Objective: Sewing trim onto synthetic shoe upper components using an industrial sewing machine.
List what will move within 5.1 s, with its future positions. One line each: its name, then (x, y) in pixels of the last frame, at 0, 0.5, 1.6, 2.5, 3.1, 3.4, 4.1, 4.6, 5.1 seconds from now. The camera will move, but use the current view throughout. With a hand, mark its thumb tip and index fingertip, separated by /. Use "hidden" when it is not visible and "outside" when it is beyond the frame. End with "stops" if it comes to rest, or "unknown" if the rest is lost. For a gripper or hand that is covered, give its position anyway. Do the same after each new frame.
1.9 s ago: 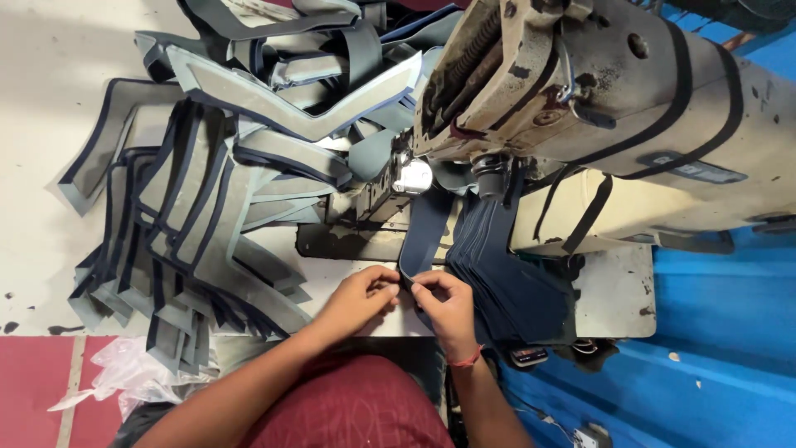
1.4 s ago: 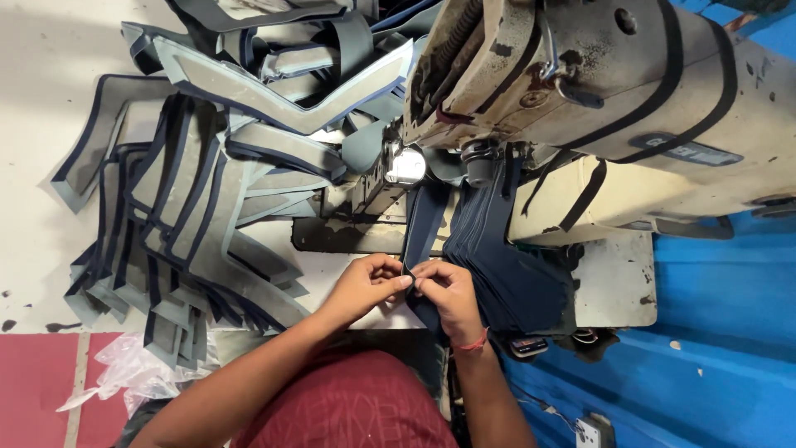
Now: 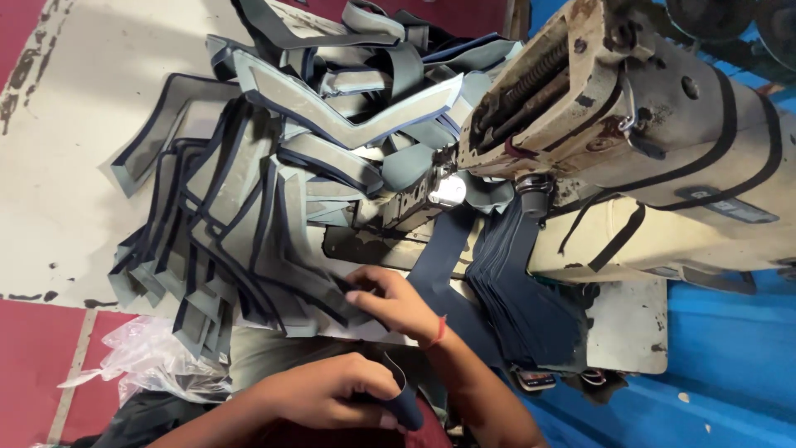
navy V-shaped fabric piece: (400, 396) (333, 234) hidden hidden hidden hidden hidden hidden hidden
grey V-shaped shoe panel with navy trim: (270, 258) (351, 291) (348, 275) (371, 340) (381, 336) (375, 325) (412, 258) (412, 213) (407, 181)
left hand: (390, 428)/(405, 423) (336, 248)/(352, 235) (342, 264)/(366, 260) (390, 222)/(394, 215) (417, 208)/(413, 187) (419, 200)/(412, 175) (405, 250)/(404, 241) (409, 188)/(405, 177) (393, 217)/(389, 216)
right hand: (352, 302)/(348, 291) (391, 336)/(378, 309) (386, 323)/(383, 293) (400, 346)/(398, 351) (410, 341)/(406, 350) (405, 331)/(402, 340) (446, 261)/(441, 270) (438, 222)/(434, 233) (427, 232)/(419, 235)

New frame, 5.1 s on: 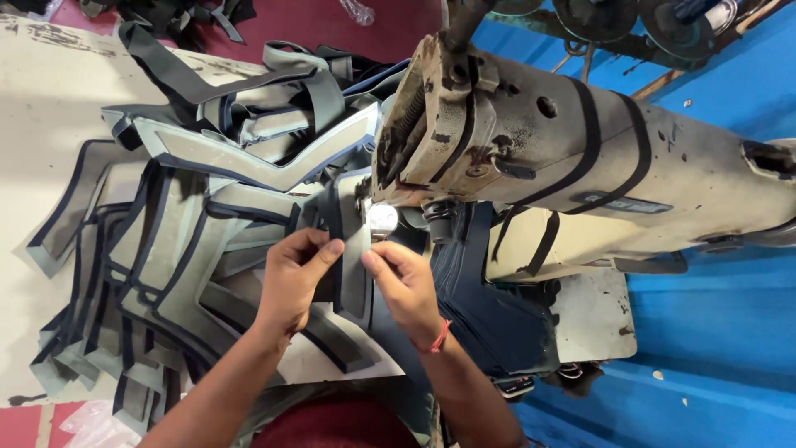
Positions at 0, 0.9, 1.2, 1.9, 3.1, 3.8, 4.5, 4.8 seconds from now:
grey V-shaped shoe panel with navy trim: (351, 205) (340, 116) (328, 94) (269, 149) stops
navy V-shaped fabric piece: (388, 329) (388, 329) (388, 329) (384, 309) (359, 332) (321, 344) hidden hidden
grey V-shaped shoe panel with navy trim: (284, 295) (284, 295) (284, 295) (284, 295) (284, 295) (340, 280) (304, 320) (299, 323)
left hand: (337, 245)/(333, 244) (336, 193)/(334, 193) (322, 169)/(325, 178) (363, 317)/(358, 299) (359, 372)/(371, 362) (325, 342)/(335, 329) (299, 306)/(321, 305) (293, 309)/(307, 297)
right hand: (368, 256)/(362, 260) (367, 241)/(359, 245) (336, 310)/(339, 304) (385, 317)/(398, 317) (362, 325)/(364, 309) (389, 322)/(375, 296) (365, 353)/(341, 330) (327, 329)/(325, 319)

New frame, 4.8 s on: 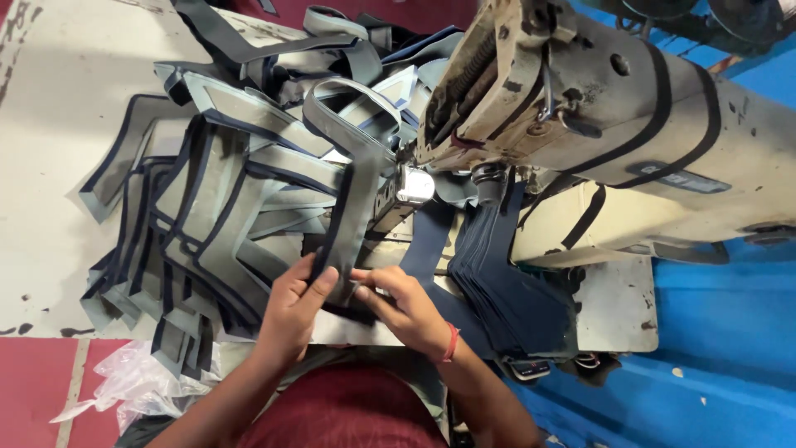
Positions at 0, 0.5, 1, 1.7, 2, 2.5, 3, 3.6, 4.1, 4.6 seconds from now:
grey V-shaped shoe panel with navy trim: (336, 286) (362, 343) (368, 343) (387, 289) (398, 256) (399, 211) (393, 185) (400, 127) (381, 80) (316, 116)
navy V-shaped fabric piece: (419, 266) (419, 266) (419, 266) (419, 266) (419, 266) (419, 266) (419, 266) (419, 266) (419, 266) (435, 276)
left hand: (331, 273)/(344, 263) (380, 226)/(377, 202) (396, 215)/(390, 197) (385, 243)/(401, 234) (388, 246)/(390, 230) (390, 187)/(391, 177) (376, 217)/(373, 212) (372, 221)/(368, 217) (377, 160)/(373, 159) (375, 289)/(379, 279)
right hand: (362, 296)/(360, 286) (390, 343)/(388, 350) (397, 346)/(394, 356) (416, 292)/(413, 303) (430, 259)/(425, 266) (413, 224)/(412, 234) (406, 232)/(400, 235) (407, 221)/(398, 230) (401, 218)/(391, 223) (396, 307)/(409, 286)

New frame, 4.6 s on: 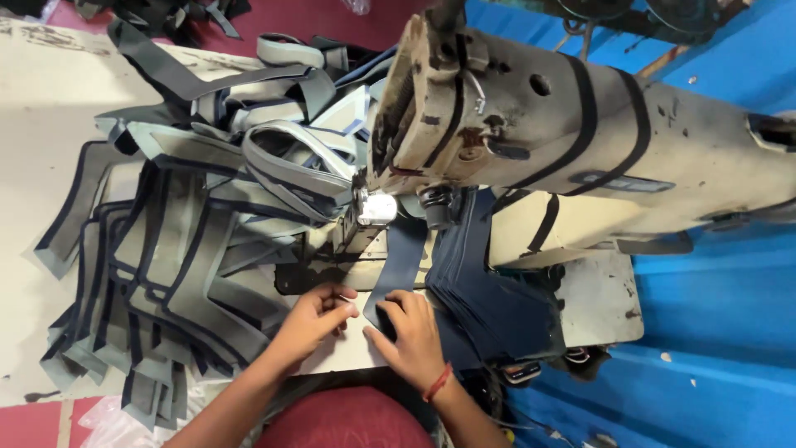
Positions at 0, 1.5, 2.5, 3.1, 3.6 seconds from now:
navy V-shaped fabric piece: (388, 302) (297, 302) hidden hidden hidden
grey V-shaped shoe panel with navy trim: (187, 301) (282, 346) (277, 389) (344, 376) (338, 367)
left hand: (351, 311)/(354, 299) (265, 288)/(296, 289) (249, 286)/(265, 277) (360, 247)/(352, 226) (354, 234)/(344, 213)
right hand: (369, 329)/(381, 306) (344, 367)/(323, 341) (320, 373)/(325, 369) (375, 370)/(375, 381) (371, 361)/(371, 374)

